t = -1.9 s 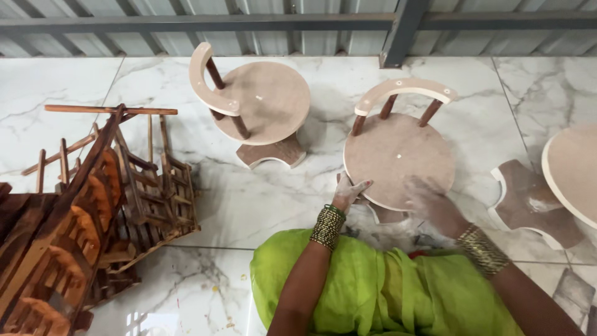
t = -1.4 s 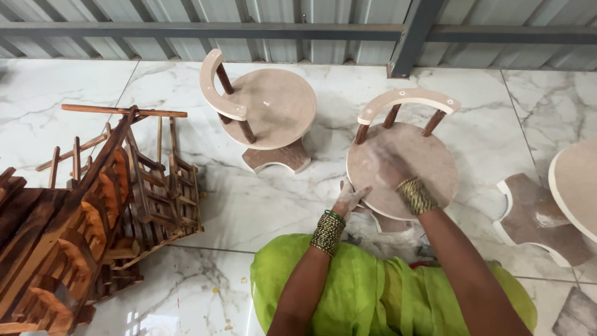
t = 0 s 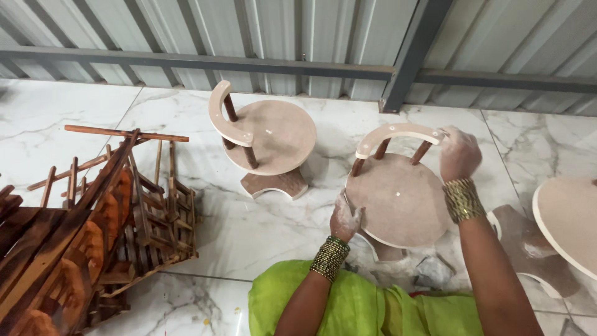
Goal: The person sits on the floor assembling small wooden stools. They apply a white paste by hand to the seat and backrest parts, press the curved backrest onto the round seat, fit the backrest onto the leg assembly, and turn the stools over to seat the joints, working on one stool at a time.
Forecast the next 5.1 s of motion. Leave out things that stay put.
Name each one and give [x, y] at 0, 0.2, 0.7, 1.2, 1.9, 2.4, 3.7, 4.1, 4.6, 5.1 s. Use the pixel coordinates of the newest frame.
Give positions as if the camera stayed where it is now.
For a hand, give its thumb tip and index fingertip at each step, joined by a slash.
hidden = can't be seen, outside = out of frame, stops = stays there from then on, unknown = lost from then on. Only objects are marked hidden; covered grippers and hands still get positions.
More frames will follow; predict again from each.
small wooden stool with curved backrest: [398, 194] [397, 194] [401, 195] [398, 195] [386, 195] [389, 196] [391, 199] [393, 199] [387, 201] [387, 199]
left hand: [363, 208]/[343, 188] [364, 208]/[342, 188] [365, 206]/[345, 186] [394, 238]/[398, 209] [411, 235]/[422, 213] [408, 239]/[416, 214] [414, 224]/[413, 219] [416, 225]/[414, 225] [354, 202]/[348, 193] [364, 205]/[361, 194]
right hand: [450, 134]/[445, 129] [411, 134]/[410, 120] [433, 140]/[431, 132] [457, 215]/[462, 210] [437, 189]/[437, 180] [428, 233]/[433, 228] [445, 235]/[429, 217] [446, 198]/[439, 195] [437, 231]/[438, 225] [441, 196]/[440, 191]

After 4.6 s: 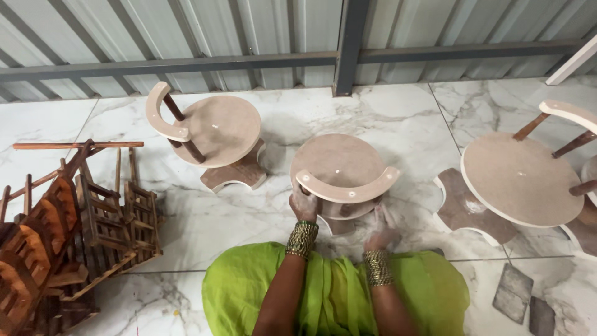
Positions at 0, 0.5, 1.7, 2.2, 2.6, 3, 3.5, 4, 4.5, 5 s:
small wooden stool with curved backrest: [340, 179] [339, 177] [337, 177] [338, 178] [341, 178] [337, 149] [329, 162] [323, 166] [327, 165] [328, 160]
left hand: [309, 184]/[303, 177] [318, 186]/[315, 176] [294, 189]/[292, 184] [316, 191]/[309, 187] [362, 208]/[358, 207] [344, 109]/[349, 120] [287, 128]/[299, 136] [300, 122]/[315, 134] [325, 154]/[314, 151] [327, 149]/[322, 148]
right hand: [387, 201]/[388, 195] [386, 168]/[386, 164] [381, 200]/[388, 191] [407, 197]/[406, 191] [407, 203]/[404, 194] [414, 198]/[409, 191] [413, 200]/[409, 191] [409, 198]/[404, 188] [394, 189]/[397, 180] [376, 170]/[375, 164]

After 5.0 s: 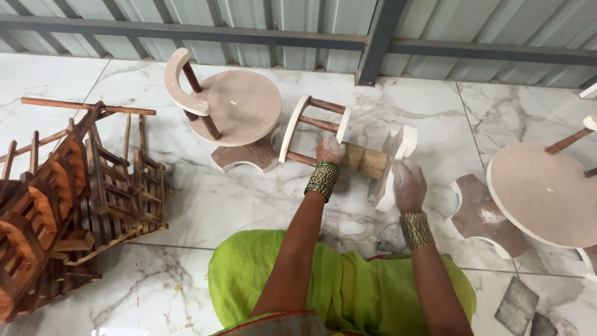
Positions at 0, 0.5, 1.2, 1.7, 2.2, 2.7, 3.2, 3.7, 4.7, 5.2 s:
small wooden stool with curved backrest: [345, 151] [347, 153] [346, 152] [345, 152] [344, 154] [340, 164] [352, 142] [337, 134] [329, 107] [322, 87]
left hand: [346, 139]/[340, 138] [343, 141]/[336, 137] [342, 141]/[337, 139] [339, 141]/[336, 140] [339, 144]/[335, 140] [303, 130]/[308, 126] [343, 83]/[346, 95] [383, 129]/[382, 114] [328, 134]/[341, 110] [310, 150]/[302, 137]
right hand: [394, 168]/[394, 162] [421, 177]/[419, 172] [418, 180]/[415, 179] [417, 161]/[415, 161] [414, 163]/[420, 163] [410, 194]/[415, 191] [421, 197]/[424, 194] [419, 198]/[421, 193] [421, 201]/[424, 197] [445, 206]/[449, 200]

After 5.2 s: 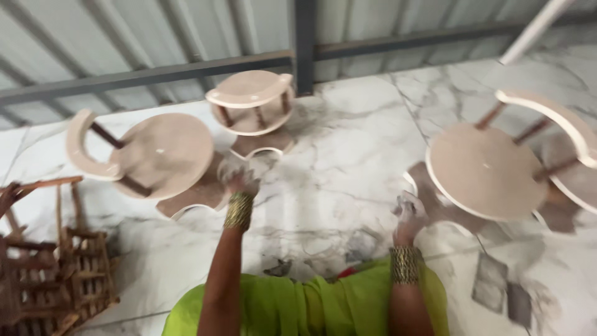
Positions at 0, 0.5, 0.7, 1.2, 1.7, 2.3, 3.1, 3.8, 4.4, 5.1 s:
wider wooden stool with curved backrest: [485, 173] [487, 172] [479, 171] [353, 170] [332, 181] [334, 180] [341, 178] [338, 177] [339, 176] [331, 179]
left hand: [261, 173]/[251, 161] [240, 211]/[240, 203] [245, 207]/[247, 198] [255, 207]/[253, 195] [293, 205]/[266, 181] [311, 204]/[281, 178] [316, 204]/[286, 176] [316, 203]/[285, 173] [297, 195]/[287, 175] [314, 203]/[280, 204]
right hand: [403, 197]/[407, 190] [483, 188]/[482, 181] [473, 190]/[476, 182] [378, 191]/[380, 184] [387, 167]/[390, 164] [347, 139]/[347, 136] [304, 164]/[300, 163] [370, 109]/[373, 113] [322, 225]/[312, 215] [380, 211]/[385, 205]

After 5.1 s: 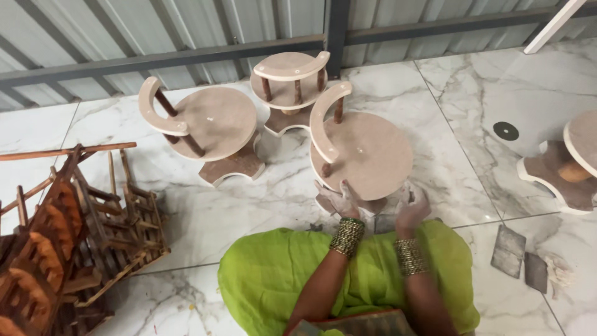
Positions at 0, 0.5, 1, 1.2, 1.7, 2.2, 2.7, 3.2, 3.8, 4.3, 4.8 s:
wider wooden stool with curved backrest: [360, 155] [356, 156] [358, 157] [359, 157] [357, 158] [359, 159] [359, 159] [369, 155] [366, 157] [356, 153] [305, 153]
left hand: [344, 177]/[311, 178] [326, 163]/[304, 144] [321, 157]/[291, 145] [324, 166]/[299, 162] [324, 165]/[299, 154] [322, 142]/[310, 126] [321, 157]/[300, 148] [324, 149]/[304, 137] [323, 145]/[311, 134] [307, 142]/[300, 133] [294, 144]/[275, 141]
right hand: [406, 186]/[411, 180] [413, 152]/[413, 148] [414, 169]/[412, 164] [395, 198]/[394, 190] [403, 188]/[405, 184] [413, 162]/[416, 158] [395, 198]/[396, 194] [424, 158]/[417, 157] [401, 143]/[402, 134] [388, 151]/[392, 144] [359, 126]/[357, 124]

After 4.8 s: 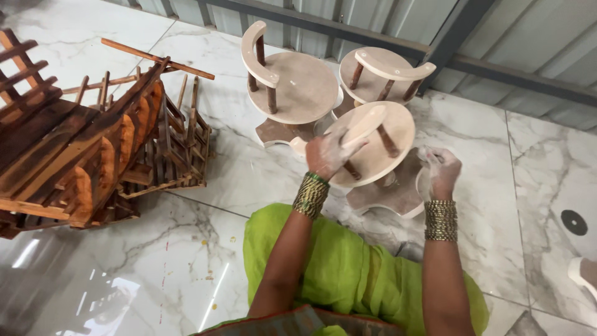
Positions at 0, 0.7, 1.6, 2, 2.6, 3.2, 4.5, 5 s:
wider wooden stool with curved backrest: [373, 154] [344, 154] [345, 155] [345, 155] [340, 155] stops
left hand: [367, 141]/[348, 131] [316, 145]/[303, 148] [322, 146]/[307, 155] [324, 146]/[309, 154] [314, 145]/[301, 151] [311, 143]/[299, 151] stops
right hand: [429, 152]/[428, 149] [385, 159]/[389, 160] [402, 153]/[404, 158] [387, 171]/[389, 172] [411, 153]/[413, 152] [408, 176]/[406, 171] [402, 160]/[397, 155] [415, 145]/[413, 143]

